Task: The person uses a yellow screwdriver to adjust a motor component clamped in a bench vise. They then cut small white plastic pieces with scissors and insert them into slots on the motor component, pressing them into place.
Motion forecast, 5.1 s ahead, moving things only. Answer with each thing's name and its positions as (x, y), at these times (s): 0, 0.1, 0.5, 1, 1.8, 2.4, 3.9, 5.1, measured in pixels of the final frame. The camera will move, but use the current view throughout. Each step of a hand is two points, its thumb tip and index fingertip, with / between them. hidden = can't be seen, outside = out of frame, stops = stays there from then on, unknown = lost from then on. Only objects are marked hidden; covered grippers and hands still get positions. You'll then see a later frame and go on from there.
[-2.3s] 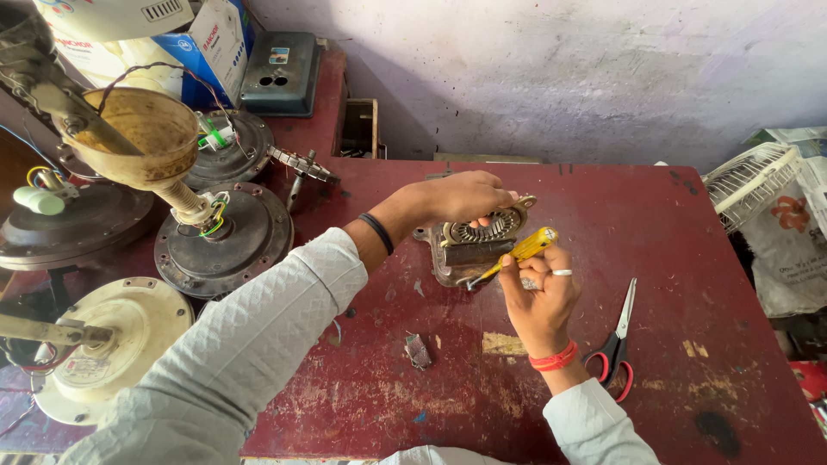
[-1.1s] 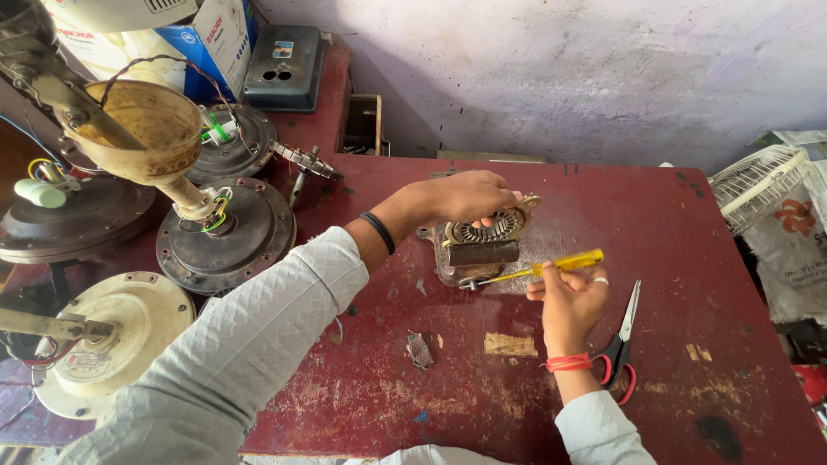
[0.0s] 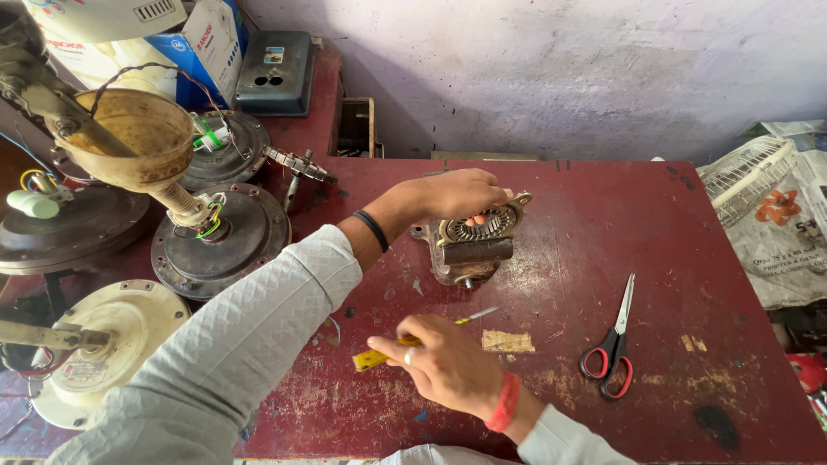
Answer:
yellow screwdriver: (411, 340) (399, 337) (377, 323) (362, 319) (364, 312) (395, 287) (507, 256) (539, 260)
right hand: (384, 364)/(363, 341) (377, 362)/(359, 341) (365, 339)/(349, 321) (365, 329)/(350, 311) (366, 322)/(362, 302) (384, 296)/(391, 289) (491, 249)/(511, 263) (532, 252)/(536, 255)

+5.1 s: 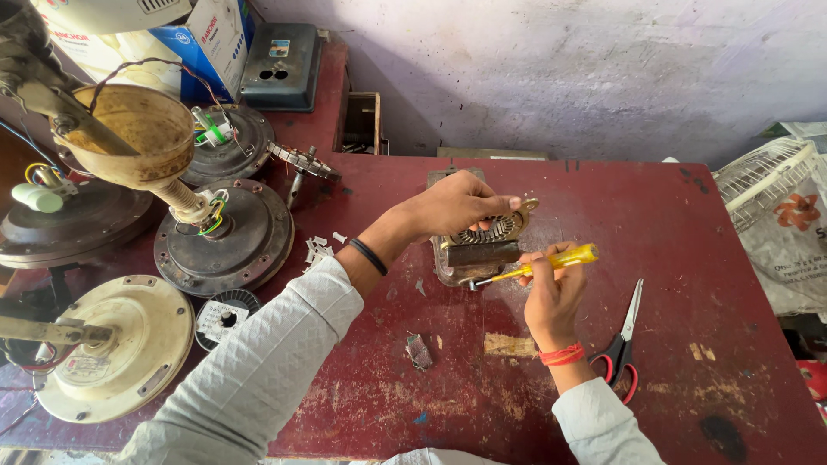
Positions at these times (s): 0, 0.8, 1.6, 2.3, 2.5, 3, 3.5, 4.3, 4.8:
yellow screwdriver: (545, 264) (553, 266) (597, 283) (564, 278) (550, 273) (536, 255) (532, 254) (539, 263) (593, 276)
left hand: (519, 203)/(499, 226) (519, 204)/(494, 230) (477, 198)/(474, 181) (474, 226)/(474, 217) (474, 227)/(469, 222) (461, 220)/(466, 216) (462, 222)/(466, 216) (466, 217)/(464, 220) (479, 262)/(448, 214)
right hand: (539, 255)/(542, 258) (558, 256)/(560, 252) (581, 268)/(578, 270) (566, 256)/(549, 269) (553, 252)/(538, 266) (520, 244)/(514, 256) (571, 225)/(576, 205) (579, 241)/(558, 242) (639, 240)/(628, 242)

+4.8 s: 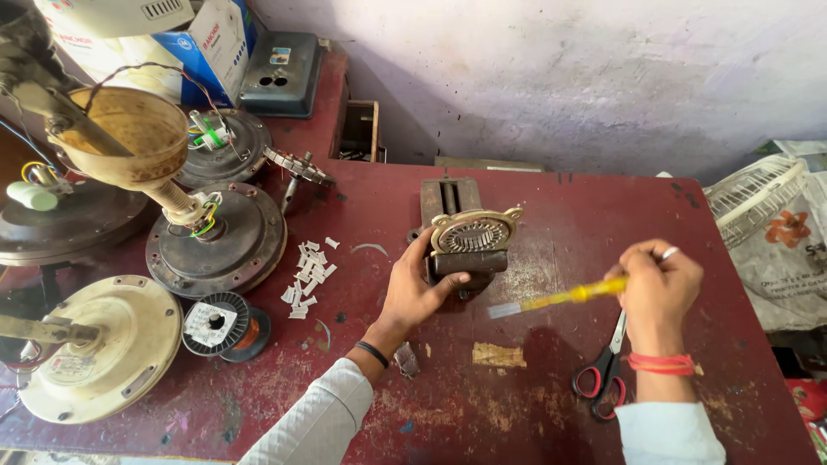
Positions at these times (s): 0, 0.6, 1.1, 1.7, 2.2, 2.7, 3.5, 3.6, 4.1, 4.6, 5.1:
yellow screwdriver: (579, 293) (541, 374) (541, 374) (541, 374) (541, 374) (541, 374) (534, 340) (537, 336) (537, 331) (545, 340) (541, 347)
round slotted motor stator: (474, 234) (468, 232) (446, 205) (449, 207) (446, 210) (446, 216) (444, 209) (445, 204) (452, 206) stops
metal bench vise: (468, 264) (465, 260) (444, 236) stops
left hand: (467, 276)/(439, 227) (454, 264)/(444, 230) (429, 234)/(419, 194) (433, 236)/(419, 201) (428, 243)/(409, 203) (430, 243)/(413, 205) (427, 240)/(411, 203) (426, 238)/(411, 200) (368, 260)/(358, 237) (356, 276)/(365, 264) (382, 305)/(387, 296)
right hand: (626, 258)/(614, 260) (473, 267)/(502, 218) (448, 244)/(475, 218) (473, 256)/(478, 242) (470, 262)/(475, 251) (466, 263)/(472, 245) (508, 349)/(504, 336) (512, 349)/(505, 336) (516, 341)/(511, 331) (510, 343)/(507, 334) (396, 312)/(398, 280)

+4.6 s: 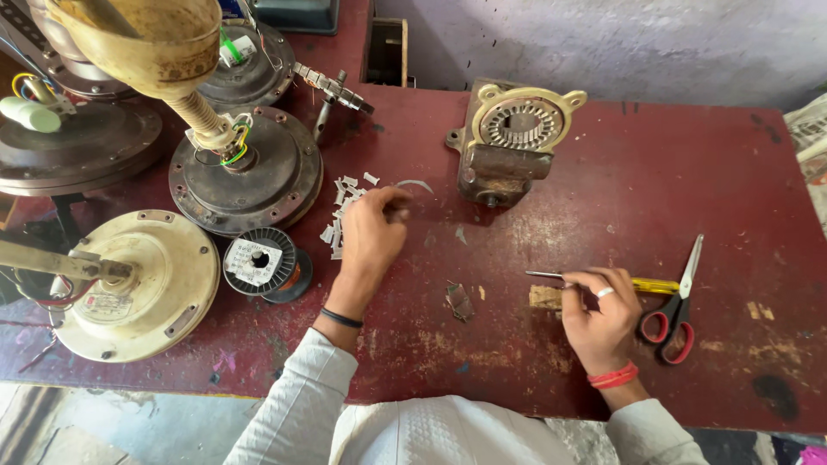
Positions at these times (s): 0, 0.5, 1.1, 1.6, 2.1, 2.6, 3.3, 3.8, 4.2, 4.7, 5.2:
red and black scissors: (681, 298) (681, 298) (681, 298) (681, 298) (692, 304) (613, 271) (520, 242) (515, 244) (515, 243) (521, 254) (519, 259)
small white plastic piece: hidden (434, 251) (443, 253) (447, 250) (435, 250) (427, 233) (421, 236) (421, 236) (423, 239) (418, 237) (415, 244)
left hand: (399, 214)/(409, 201) (429, 245)/(436, 235) (436, 245)/(431, 233) (429, 246)/(433, 230) (429, 246)/(428, 230) (417, 236)/(421, 230) (412, 236)/(415, 226) (428, 230)/(404, 218) (428, 226)/(414, 199) (420, 220)/(407, 218) (407, 240)/(408, 227)
right hand: (571, 284)/(568, 274) (444, 253)/(445, 219) (450, 254)/(453, 240) (640, 253)/(653, 247) (694, 261)/(706, 260) (558, 236)/(555, 224) (452, 243)/(440, 229) (457, 245)/(445, 234) (458, 248)/(445, 235) (453, 242)/(448, 237) (442, 243)/(443, 231)

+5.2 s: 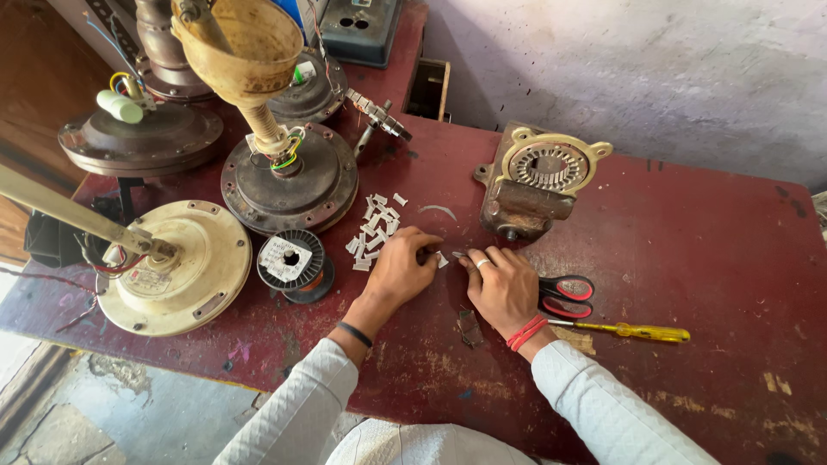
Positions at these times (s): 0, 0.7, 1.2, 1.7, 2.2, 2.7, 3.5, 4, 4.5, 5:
red and black scissors: (540, 287) (535, 288) (543, 290) (540, 287) (541, 284) (541, 285) (545, 309) (544, 305) (544, 302) (544, 297)
left hand: (434, 255)/(436, 243) (444, 266)/(439, 257) (450, 265)/(447, 257) (453, 269)/(444, 245) (457, 266)/(426, 197) (449, 265)/(439, 211) (448, 282)/(450, 267) (455, 306)/(452, 268) stops
right hand: (467, 261)/(469, 250) (468, 276)/(460, 260) (471, 269)/(474, 263) (468, 269)/(470, 265) (464, 266)/(471, 262) (465, 261)/(473, 259) (472, 278)/(474, 266) (471, 279)/(473, 271) (470, 269)/(478, 272) (471, 265)/(477, 264)

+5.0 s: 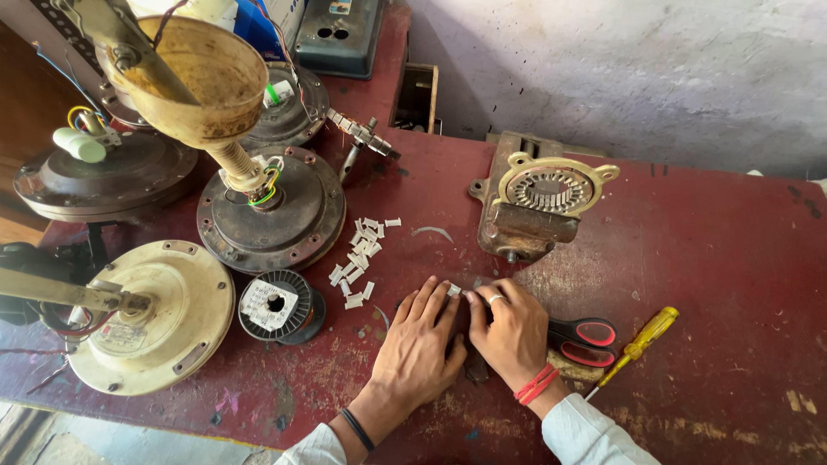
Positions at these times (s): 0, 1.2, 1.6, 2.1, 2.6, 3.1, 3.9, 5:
red and black scissors: (552, 329) (551, 323) (547, 322) (547, 325) (547, 328) (547, 331) (543, 337) (538, 302)
left hand: (461, 339)/(452, 294) (461, 338)/(452, 291) (461, 338)/(451, 291) (461, 335)/(451, 292) (464, 340)/(453, 292) (465, 340)/(453, 292) (463, 343)/(452, 295) (446, 291)/(442, 285)

